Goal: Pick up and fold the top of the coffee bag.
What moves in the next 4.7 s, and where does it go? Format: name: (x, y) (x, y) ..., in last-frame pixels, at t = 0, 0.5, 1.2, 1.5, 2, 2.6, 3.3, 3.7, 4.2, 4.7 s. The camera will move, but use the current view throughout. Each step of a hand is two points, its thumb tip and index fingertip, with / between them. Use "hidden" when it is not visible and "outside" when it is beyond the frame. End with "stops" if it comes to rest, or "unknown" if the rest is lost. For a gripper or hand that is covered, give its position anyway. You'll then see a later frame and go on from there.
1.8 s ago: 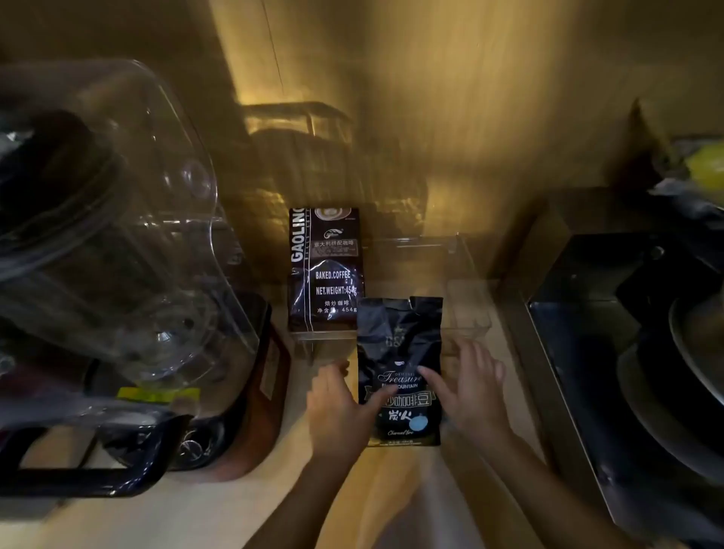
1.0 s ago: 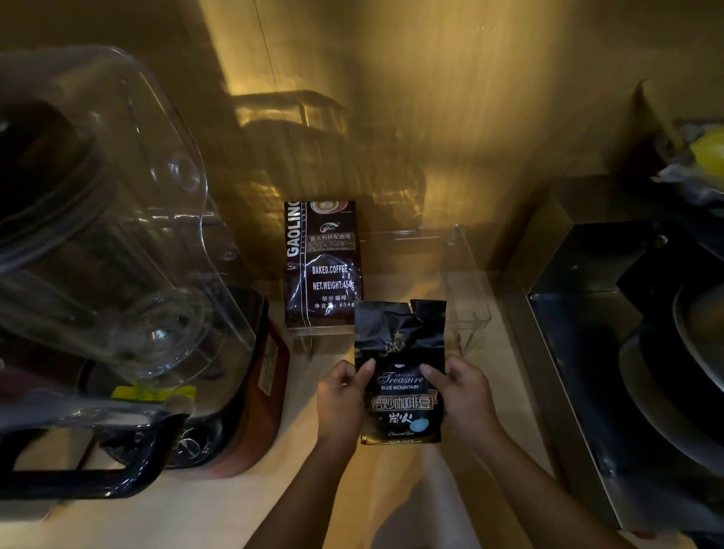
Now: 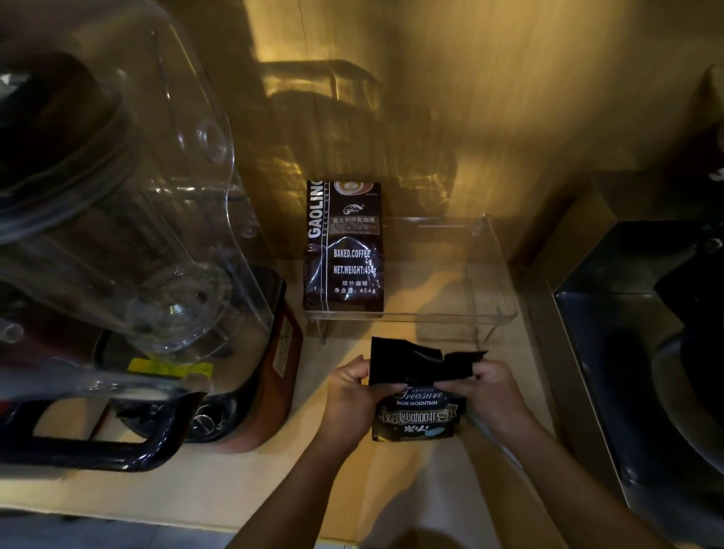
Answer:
black Treasure coffee bag: (419, 391) (398, 394) (397, 385) (397, 389) (389, 375) (395, 356) (404, 365) (398, 372) (397, 388) (399, 384)
left hand: (403, 385)/(402, 372) (340, 403)/(358, 402) (384, 422)/(389, 422) (389, 419)/(390, 432) (361, 403)/(375, 406) (350, 378)/(346, 354) (372, 362)/(376, 361) (382, 362)/(385, 364) (391, 350)/(388, 355) (391, 338)/(389, 344)
right hand: (433, 389)/(436, 373) (435, 407)/(418, 407) (432, 407)/(425, 413) (421, 425)/(422, 434) (434, 417)/(424, 384) (420, 375)/(433, 393) (433, 361)/(443, 346) (415, 361)/(414, 367) (414, 351)/(413, 355) (433, 343)/(431, 348)

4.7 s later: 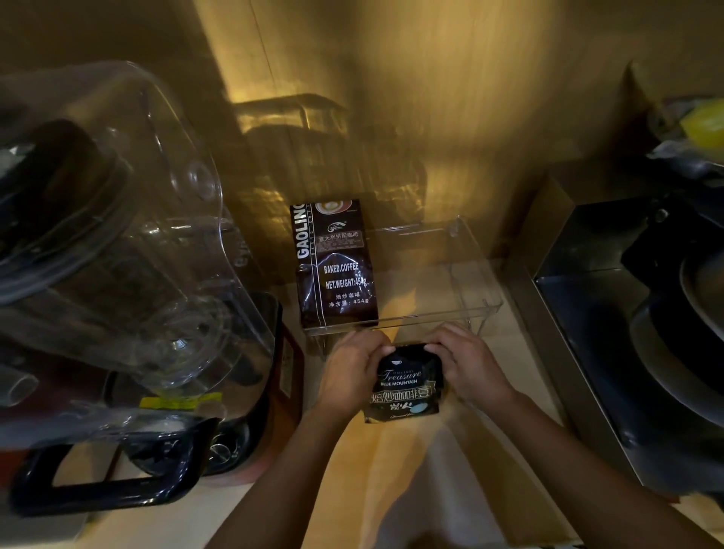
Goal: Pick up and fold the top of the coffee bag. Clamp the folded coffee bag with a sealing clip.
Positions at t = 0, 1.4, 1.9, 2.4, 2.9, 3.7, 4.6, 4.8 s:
light blue sealing clip: (494, 415) (494, 415) (494, 415) (494, 415) (494, 415) (502, 354) (500, 373) (494, 375)
left hand: (389, 342)/(388, 348) (364, 345)/(369, 344) (361, 353)/(367, 350) (367, 347)/(372, 346) (423, 346)/(426, 347) (408, 348)/(434, 339) (439, 347)/(442, 349) (434, 345)/(439, 353)
right hand: (429, 341)/(428, 346) (418, 348)/(415, 340) (416, 352)/(416, 349) (440, 340)/(442, 345) (451, 346)/(457, 347) (478, 363)/(484, 364) (470, 373)/(469, 360) (471, 378)/(467, 362)

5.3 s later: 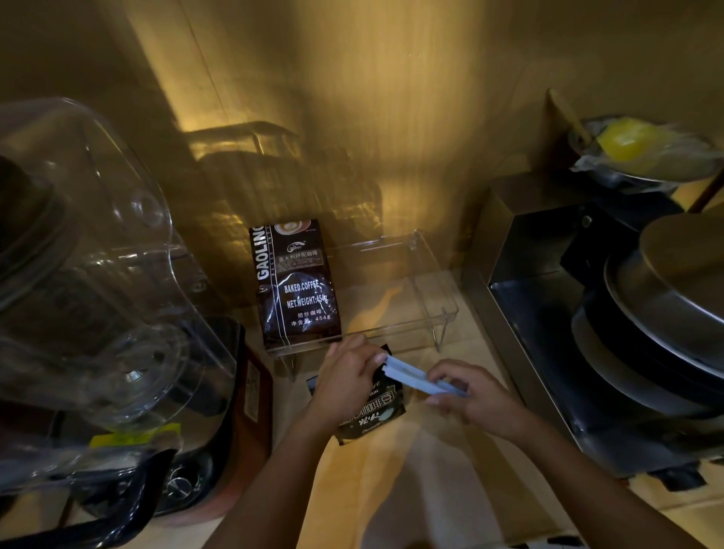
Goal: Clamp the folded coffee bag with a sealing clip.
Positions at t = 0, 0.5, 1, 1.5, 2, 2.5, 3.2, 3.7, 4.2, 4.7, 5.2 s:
light blue sealing clip: (423, 379) (432, 363) (407, 370) (407, 371) (392, 369) (364, 379) (362, 382) (369, 385) (369, 384) (366, 386) (361, 392)
left hand: (381, 345)/(389, 350) (374, 364)/(385, 357) (380, 367)/(384, 370) (366, 377)/(381, 371) (371, 372)/(383, 372) (374, 380)/(390, 376) (384, 381)/(395, 378) (379, 379)/(374, 356) (375, 376)/(371, 363) (374, 378)/(370, 361) (368, 382)/(368, 376)
right hand: (424, 401)/(428, 392) (443, 379)/(446, 369) (417, 381)/(409, 359) (415, 379)/(410, 363) (407, 374)/(407, 364) (400, 377)/(398, 369) (399, 385)/(396, 372) (402, 386)/(400, 372) (396, 383)/(394, 367) (385, 377)/(386, 367) (390, 382)/(391, 376)

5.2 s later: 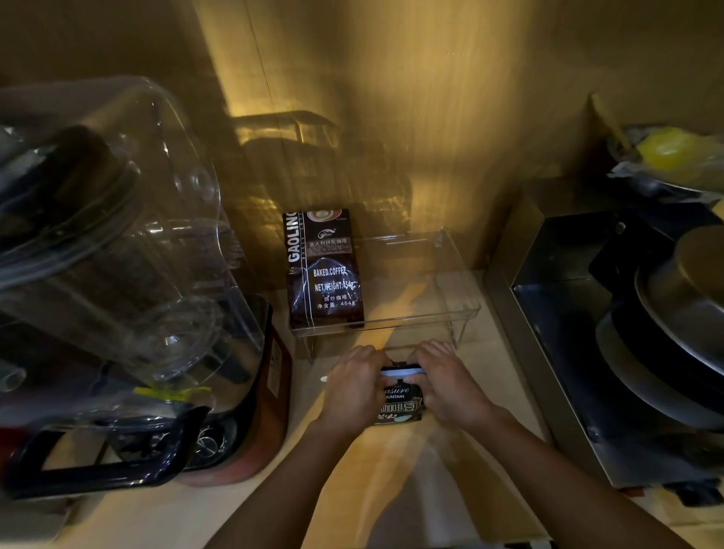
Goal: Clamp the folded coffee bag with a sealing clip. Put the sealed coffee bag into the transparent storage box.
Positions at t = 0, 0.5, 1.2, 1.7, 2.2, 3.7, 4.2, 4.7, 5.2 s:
black Treasure coffee bag: (390, 398) (394, 399) (395, 400) (402, 401) (413, 401) (421, 385) (416, 382) (422, 364) (434, 258)
light blue sealing clip: (384, 374) (384, 375) (388, 378) (396, 380) (413, 378) (415, 358) (414, 355) (415, 332) (428, 220)
left hand: (388, 367)/(389, 362) (385, 377)/(399, 368) (391, 372)/(386, 368) (383, 382)/(378, 376) (392, 377)/(387, 372) (395, 375)/(388, 357) (411, 412)/(396, 366) (416, 409)/(401, 357) (422, 303)/(394, 255)
right hand: (409, 370)/(410, 364) (414, 377)/(409, 370) (405, 376)/(403, 364) (417, 377)/(414, 363) (425, 378)/(419, 362) (424, 368)/(424, 338) (430, 416)/(432, 352) (437, 407)/(431, 346) (443, 308)/(446, 252)

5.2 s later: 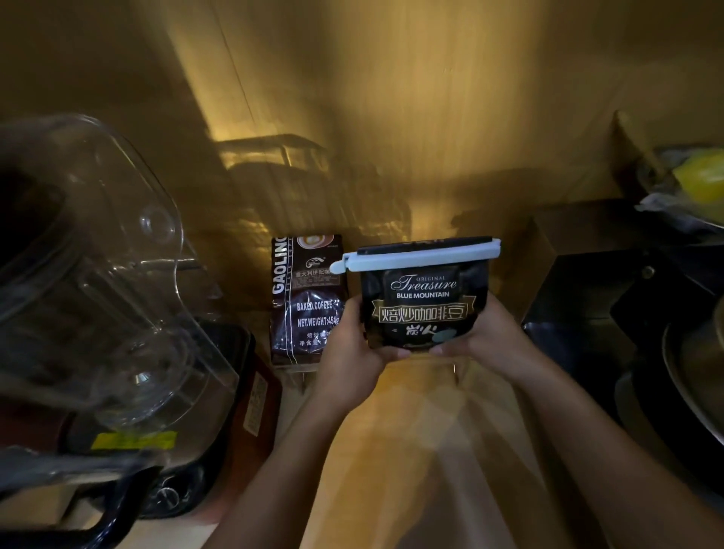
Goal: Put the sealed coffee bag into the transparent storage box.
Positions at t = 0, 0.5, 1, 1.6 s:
black Treasure coffee bag: (423, 300) (415, 300) (404, 260) (401, 242)
light blue sealing clip: (417, 257) (410, 271) (397, 228) (395, 208)
left hand: (407, 351)/(379, 295) (413, 328)/(384, 283) (400, 269)/(377, 253) (390, 251)/(353, 241)
right hand: (432, 356)/(437, 294) (425, 337)/(428, 287) (413, 299)/(425, 256) (410, 279)/(424, 262)

